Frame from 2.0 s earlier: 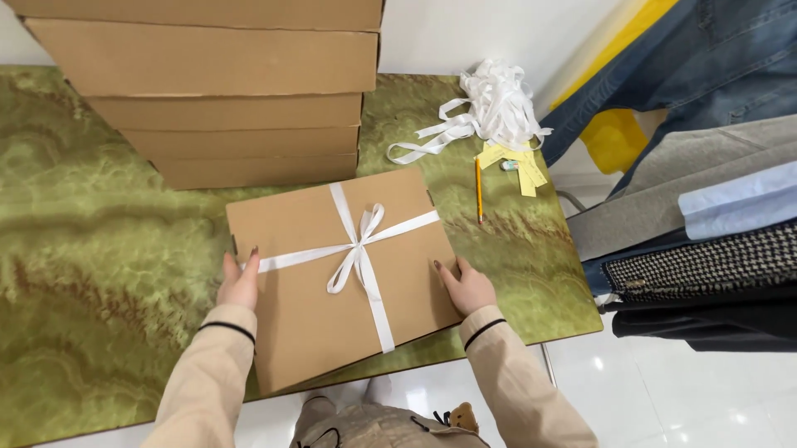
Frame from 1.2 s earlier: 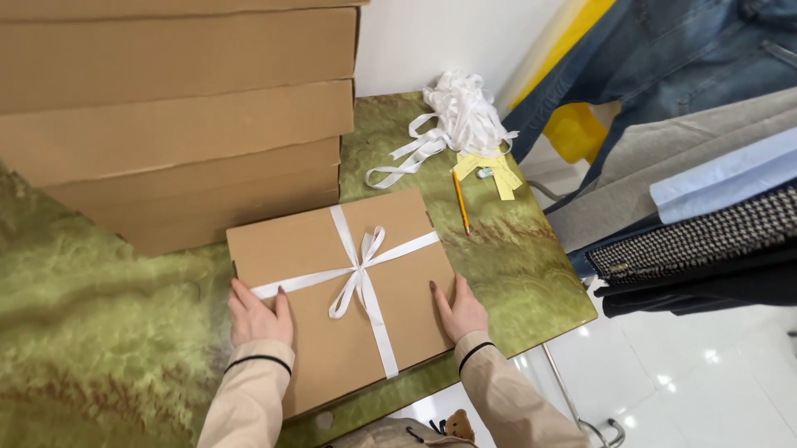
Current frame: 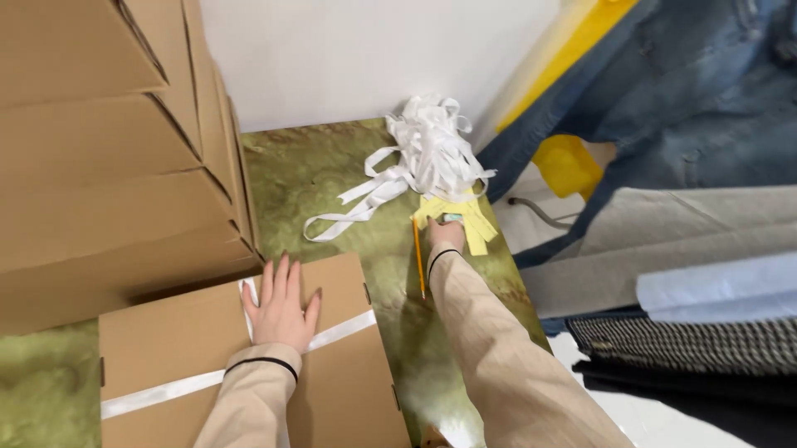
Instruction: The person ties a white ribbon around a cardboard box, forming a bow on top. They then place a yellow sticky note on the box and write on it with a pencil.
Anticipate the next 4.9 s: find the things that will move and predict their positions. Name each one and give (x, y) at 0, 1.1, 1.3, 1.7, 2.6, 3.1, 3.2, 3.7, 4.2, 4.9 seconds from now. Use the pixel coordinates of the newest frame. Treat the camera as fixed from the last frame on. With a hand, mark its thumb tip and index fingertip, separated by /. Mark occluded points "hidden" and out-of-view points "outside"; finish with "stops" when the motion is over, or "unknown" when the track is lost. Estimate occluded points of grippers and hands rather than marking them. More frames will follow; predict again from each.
yellow paper note: (426, 214) (417, 231) (400, 258) (348, 340) (332, 287) stops
small blue-green and white eraser: (452, 218) (452, 218) (452, 218) (452, 218) (452, 218) (452, 218) (444, 210) (437, 217) (414, 255) (418, 259)
left hand: (318, 295)/(297, 265) (315, 295)/(290, 268) (315, 309)/(286, 280) (317, 377)/(297, 344) (337, 351)/(322, 316) (335, 351)/(325, 316) (335, 350)/(324, 317) (336, 351)/(326, 316) (335, 356)/(324, 321) (336, 361)/(331, 328)
right hand: (427, 219)/(438, 227) (426, 239)/(427, 235) (420, 266)/(417, 258) (366, 326)/(354, 323) (337, 257)/(329, 249) (440, 230)/(449, 216) (438, 225)/(456, 202) (434, 227)/(446, 224) (409, 269)/(425, 255) (417, 273)/(422, 258)

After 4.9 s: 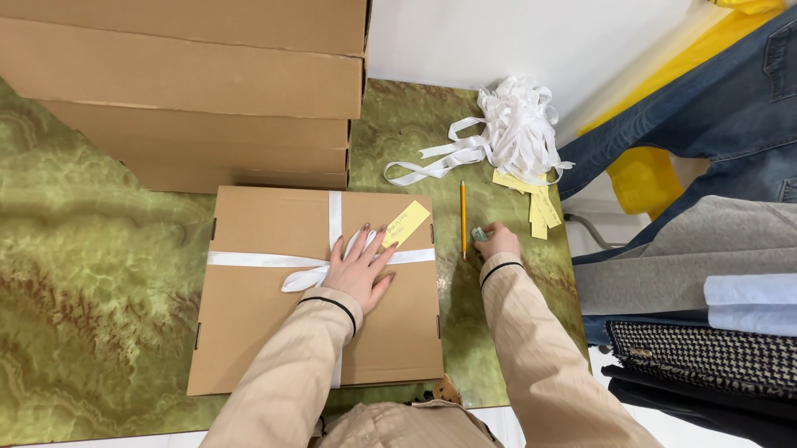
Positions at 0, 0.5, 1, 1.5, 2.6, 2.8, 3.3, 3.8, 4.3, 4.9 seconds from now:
small blue-green and white eraser: (479, 234) (462, 216) (413, 224) (407, 223) (403, 226) (400, 230) (396, 231) (405, 224) (411, 224) (397, 237)
right hand: (475, 245)/(484, 234) (460, 222)/(462, 217) (410, 230)/(415, 223) (403, 227)/(408, 222) (401, 231)/(407, 225) (394, 236)/(400, 229) (391, 236)/(399, 232) (401, 229)/(409, 226) (408, 229)/(415, 226) (393, 243)/(402, 238)

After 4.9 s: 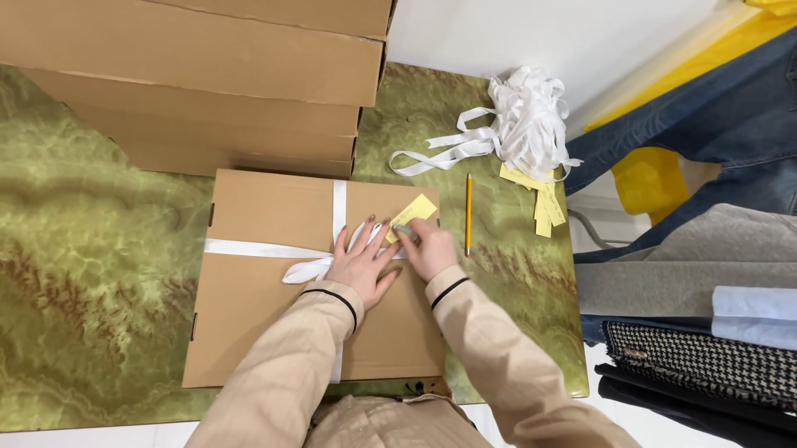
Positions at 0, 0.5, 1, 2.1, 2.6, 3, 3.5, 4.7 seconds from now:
small blue-green and white eraser: (403, 230) (406, 222) (415, 213) (400, 229) stops
right hand: (399, 236)/(408, 231) (404, 227)/(411, 223) (409, 217)/(418, 214) (395, 236)/(406, 235) stops

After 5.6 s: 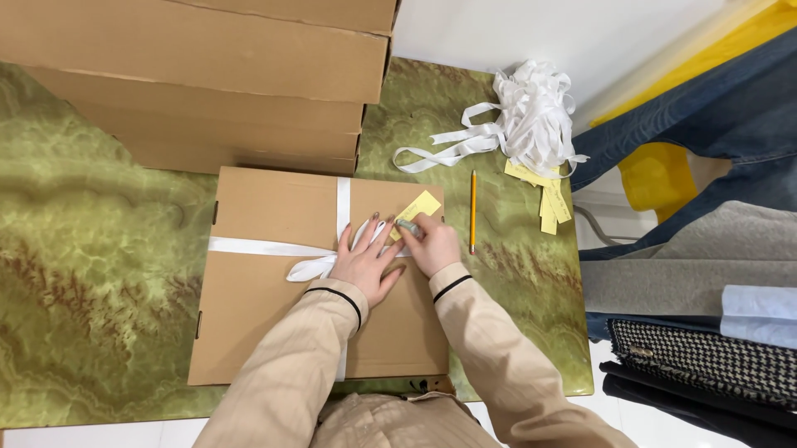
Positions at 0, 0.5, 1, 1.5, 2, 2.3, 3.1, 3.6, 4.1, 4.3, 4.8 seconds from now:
small blue-green and white eraser: (407, 225) (515, 227) (507, 238) stops
yellow pencil: (472, 212) (472, 212) (472, 212) (472, 212) (472, 212) (472, 212) (472, 212) (472, 212) (472, 212) (485, 201) (551, 133)
right hand: (401, 233)/(411, 230) (505, 225)/(511, 231) (498, 229)/(515, 216) (478, 178)/(477, 178) (446, 181)/(445, 180) (474, 169)/(475, 169) (442, 181)/(446, 174) (473, 176)/(476, 170) (468, 213)/(479, 212) (470, 214)/(475, 214) (512, 179)/(504, 157)

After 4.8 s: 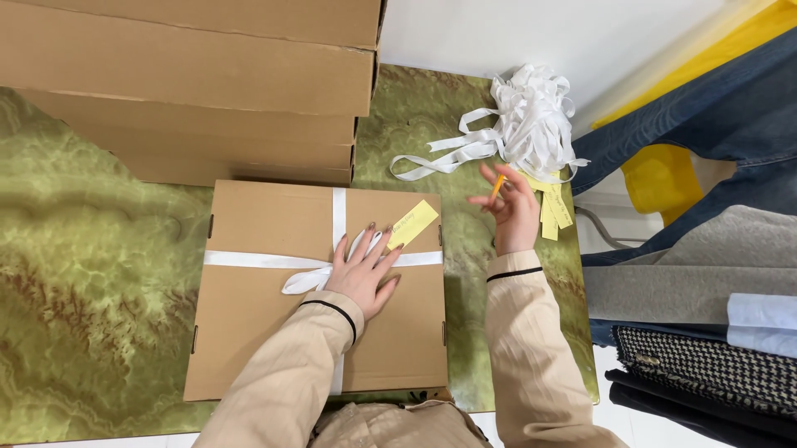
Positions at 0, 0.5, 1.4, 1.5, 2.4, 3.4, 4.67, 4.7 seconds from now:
yellow pencil: (497, 188) (428, 220) (435, 220) (440, 224) (432, 235) (438, 260) (437, 247) (437, 247)
right hand: (507, 189)/(499, 166) (471, 189)/(422, 198) (417, 193)/(398, 198) (406, 200)/(398, 201) (390, 213)/(400, 232) (391, 219)/(389, 214) (389, 216)/(400, 232) (389, 216)/(400, 231)

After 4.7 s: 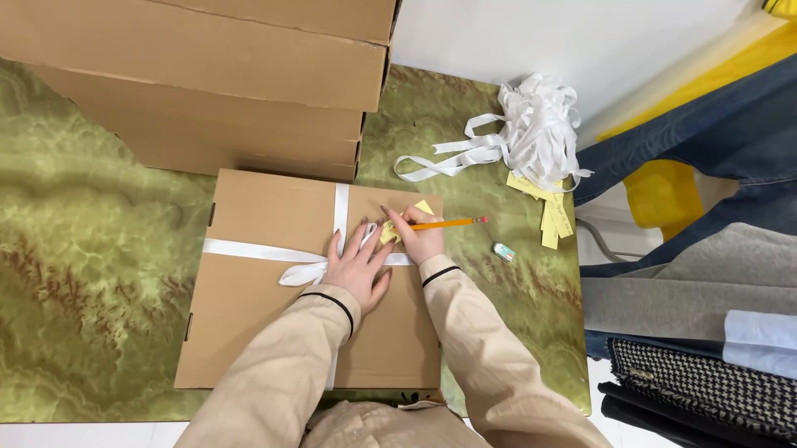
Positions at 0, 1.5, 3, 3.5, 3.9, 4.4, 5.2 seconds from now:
yellow pencil: (441, 224) (441, 225) (439, 227) (439, 227) (438, 223) (438, 222) (454, 214)
right hand: (390, 212)/(401, 228) (389, 212)/(400, 229) (391, 214)/(402, 232) (391, 213)/(401, 231) (394, 214)/(404, 233) (394, 215)/(403, 234) (399, 204)/(400, 209)

